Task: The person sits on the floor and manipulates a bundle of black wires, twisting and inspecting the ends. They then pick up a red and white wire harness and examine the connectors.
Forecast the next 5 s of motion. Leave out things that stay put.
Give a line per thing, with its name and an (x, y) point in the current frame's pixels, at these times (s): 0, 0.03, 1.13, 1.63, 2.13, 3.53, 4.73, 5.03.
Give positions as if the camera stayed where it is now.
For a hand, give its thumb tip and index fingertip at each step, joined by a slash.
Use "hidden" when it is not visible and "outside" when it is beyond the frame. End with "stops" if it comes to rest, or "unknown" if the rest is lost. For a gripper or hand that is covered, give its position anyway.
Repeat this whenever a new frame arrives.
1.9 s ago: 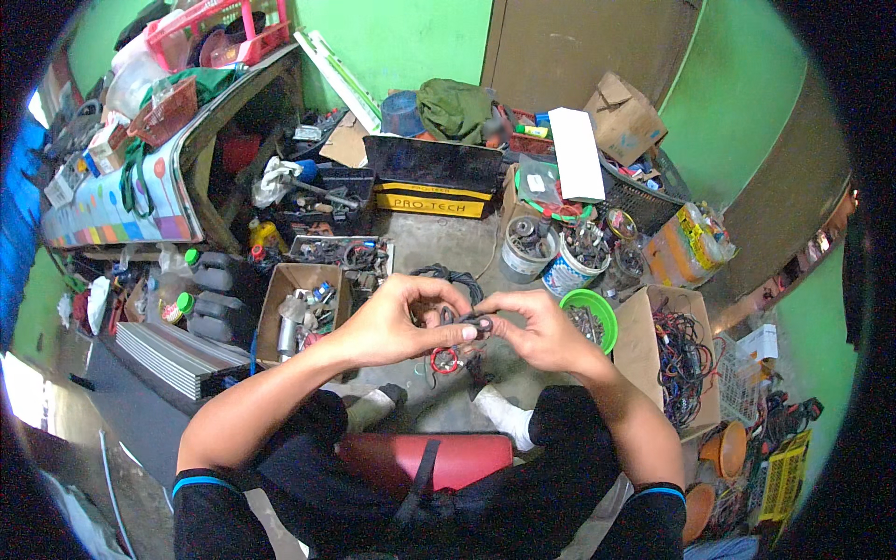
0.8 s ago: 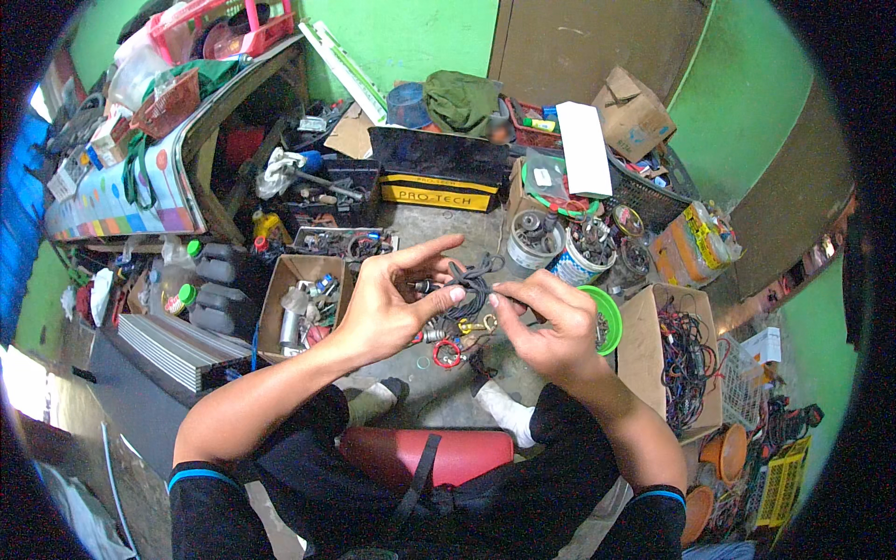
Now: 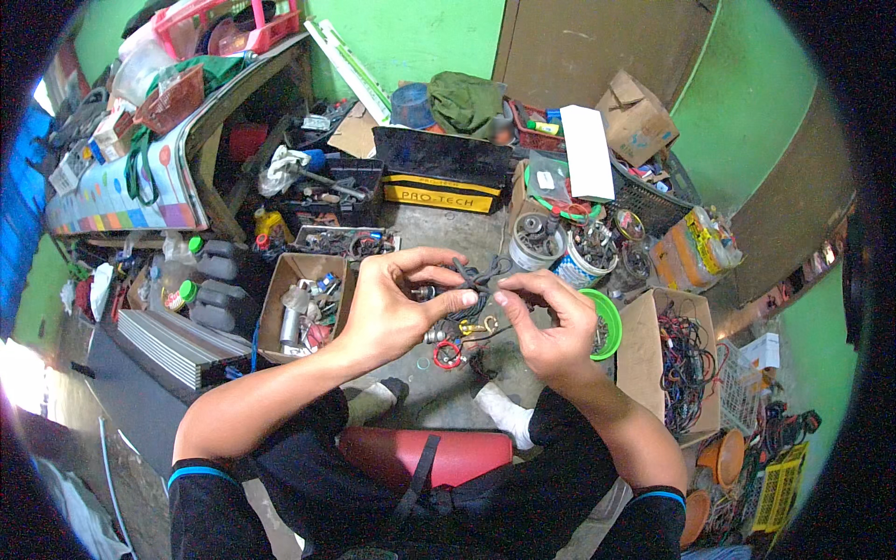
tangled black wire bundle: (479, 281) (479, 282) (475, 291) (473, 293) (475, 291) (457, 320) (456, 313) (460, 321)
left hand: (472, 300)/(463, 267) (475, 302)/(466, 269) (463, 313)/(465, 288) (469, 312)/(466, 281) (475, 314)/(471, 280) (435, 321)/(454, 285) (435, 301)/(443, 278) (435, 298)/(447, 276)
right hand: (502, 295)/(508, 285) (500, 297)/(506, 286) (489, 306)/(496, 302) (493, 307)/(498, 300) (494, 308)/(496, 301) (475, 369)/(473, 356) (465, 326)/(467, 308) (459, 342)/(459, 331)

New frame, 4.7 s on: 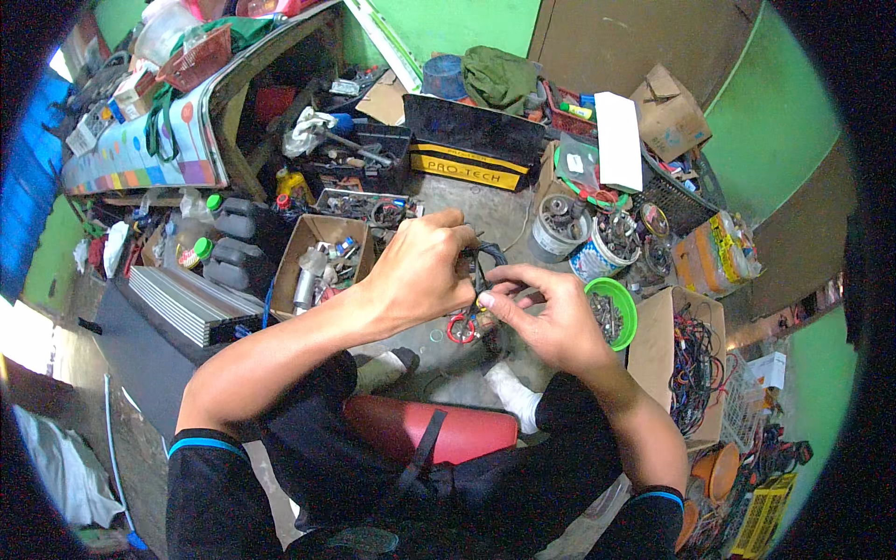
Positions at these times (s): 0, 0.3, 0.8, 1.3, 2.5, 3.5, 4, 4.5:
tangled black wire bundle: (480, 284) (484, 292) (458, 246) (469, 251) (495, 273) (485, 270) (465, 246) (501, 236)
left hand: (460, 270)/(470, 246) (461, 266)/(475, 245) (451, 243)/(462, 228) (479, 252)/(486, 235) (491, 272)/(497, 257) (491, 269)/(497, 256) (477, 244)/(476, 236) (487, 235)/(494, 222)
right hand: (489, 298)/(492, 280) (481, 314)/(482, 303) (592, 285)/(577, 234) (532, 282)/(520, 280) (511, 292)/(513, 281) (511, 281)/(521, 282) (575, 247)/(570, 245) (514, 265)/(505, 255)

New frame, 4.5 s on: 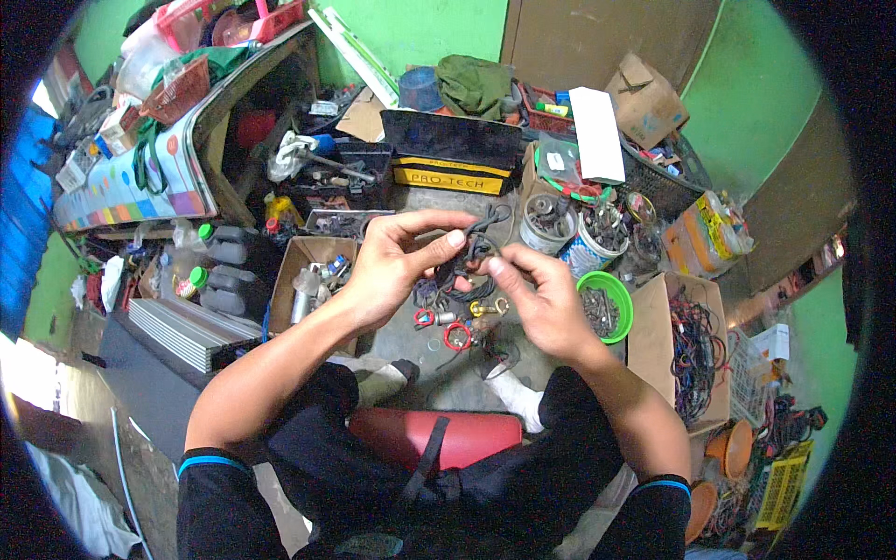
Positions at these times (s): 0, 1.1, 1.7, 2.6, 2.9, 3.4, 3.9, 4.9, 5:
tangled black wire bundle: (477, 241) (489, 249) (489, 250) (490, 250) (471, 245) (483, 252) (487, 252) (464, 224) (461, 223)
left hand: (463, 241)/(470, 228) (479, 260)/(477, 244) (478, 262)/(479, 251) (479, 261)/(487, 245) (467, 246)/(479, 231) (473, 255)/(482, 238) (474, 258)/(483, 250) (449, 232)/(463, 227) (448, 233)/(462, 223)

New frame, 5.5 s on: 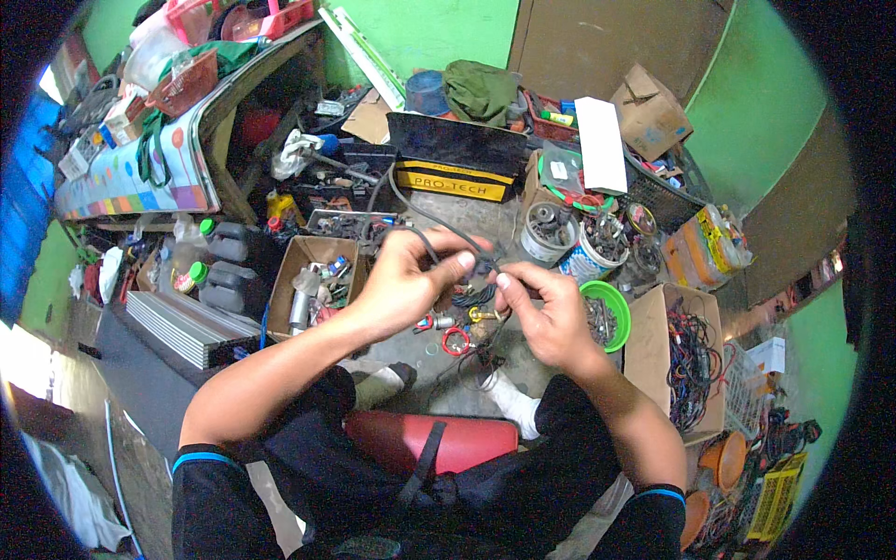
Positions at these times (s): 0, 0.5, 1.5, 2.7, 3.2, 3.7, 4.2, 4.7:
tangled black wire bundle: (477, 256) (478, 326) (479, 323) (479, 328) (482, 328) (476, 325) (470, 297) (499, 286)
left hand: (474, 259)/(486, 250) (484, 320)/(495, 328) (476, 315)/(495, 317) (478, 321)/(492, 325) (479, 320)/(496, 323) (479, 311)/(494, 313) (476, 300)/(483, 298) (478, 302)/(485, 272)
right hand: (503, 281)/(494, 280) (516, 297)/(500, 289) (591, 246)/(578, 228) (540, 288)/(530, 272) (587, 236)/(581, 229) (547, 271)/(545, 251) (566, 247)/(562, 234) (520, 277)/(520, 269)

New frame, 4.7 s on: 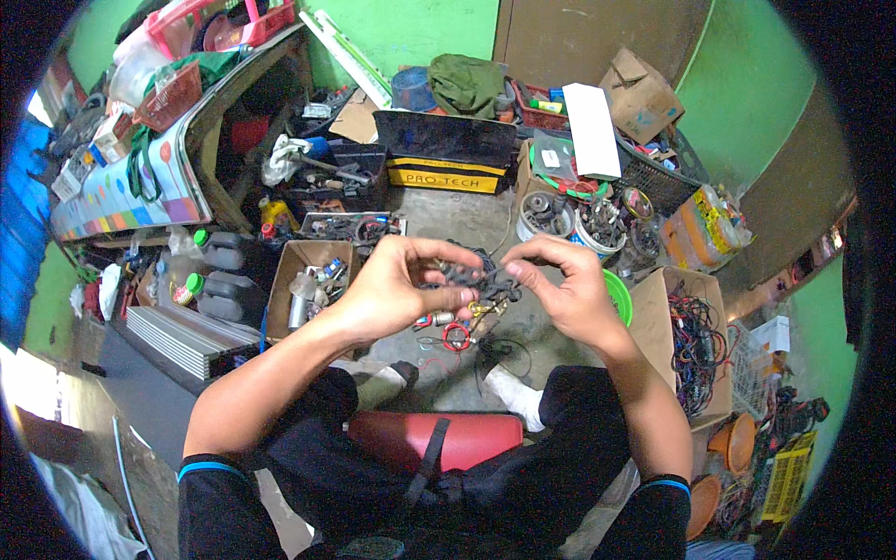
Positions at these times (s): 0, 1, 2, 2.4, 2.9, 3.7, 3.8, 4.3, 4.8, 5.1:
tangled black wire bundle: (490, 280) (488, 242) (479, 253) (488, 257) (480, 251) (469, 239) (459, 228) (463, 247) (482, 252) (457, 240)
left hand: (469, 298)/(476, 266) (477, 267)/(466, 225) (467, 256)/(472, 243) (477, 261)/(482, 250) (465, 250)/(471, 254) (458, 239)/(468, 242) (448, 235)/(458, 242) (454, 241)/(457, 245) (459, 243)/(464, 239) (446, 230)/(450, 223)
right hand: (512, 270)/(511, 262) (511, 266)/(508, 258) (491, 287)/(491, 272) (493, 284)/(494, 269) (492, 281)/(494, 264) (493, 279)/(493, 266) (496, 282)/(495, 269) (489, 282)/(490, 268) (487, 279)/(486, 269) (493, 273)/(495, 264)

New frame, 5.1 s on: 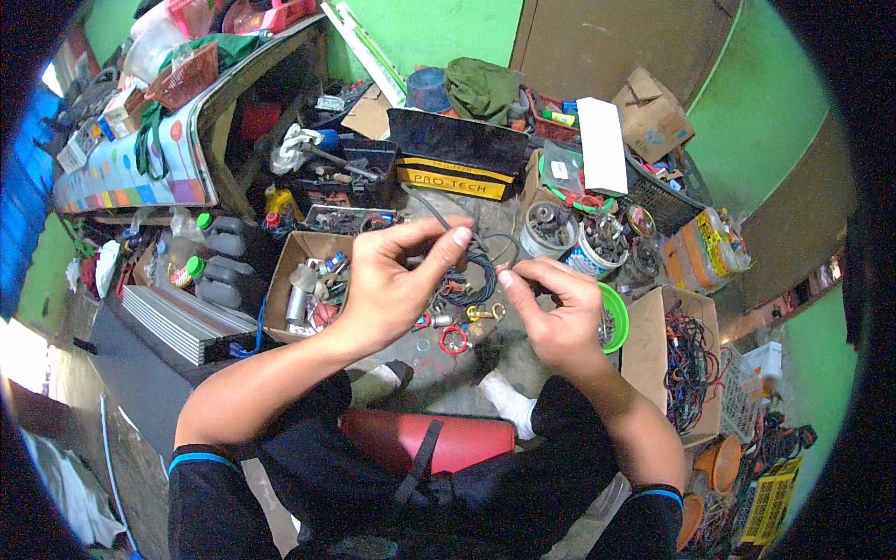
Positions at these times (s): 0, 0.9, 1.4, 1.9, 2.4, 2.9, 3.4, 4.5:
tangled black wire bundle: (473, 244) (475, 238) (469, 237) (472, 240) (479, 255) (495, 269) (495, 343) (488, 330)
left hand: (465, 233)/(468, 227) (460, 229)/(466, 227) (458, 228)/(461, 229) (457, 225)/(468, 245) (469, 238)/(479, 255) (483, 245)/(486, 267) (509, 328)/(482, 356) (497, 306)/(482, 333)
right hand: (506, 279)/(508, 271) (515, 277)/(516, 257) (509, 287)/(509, 273) (499, 294)/(498, 283) (497, 291)/(497, 279) (488, 301)/(490, 295) (506, 299)/(496, 293) (524, 284)/(508, 274)

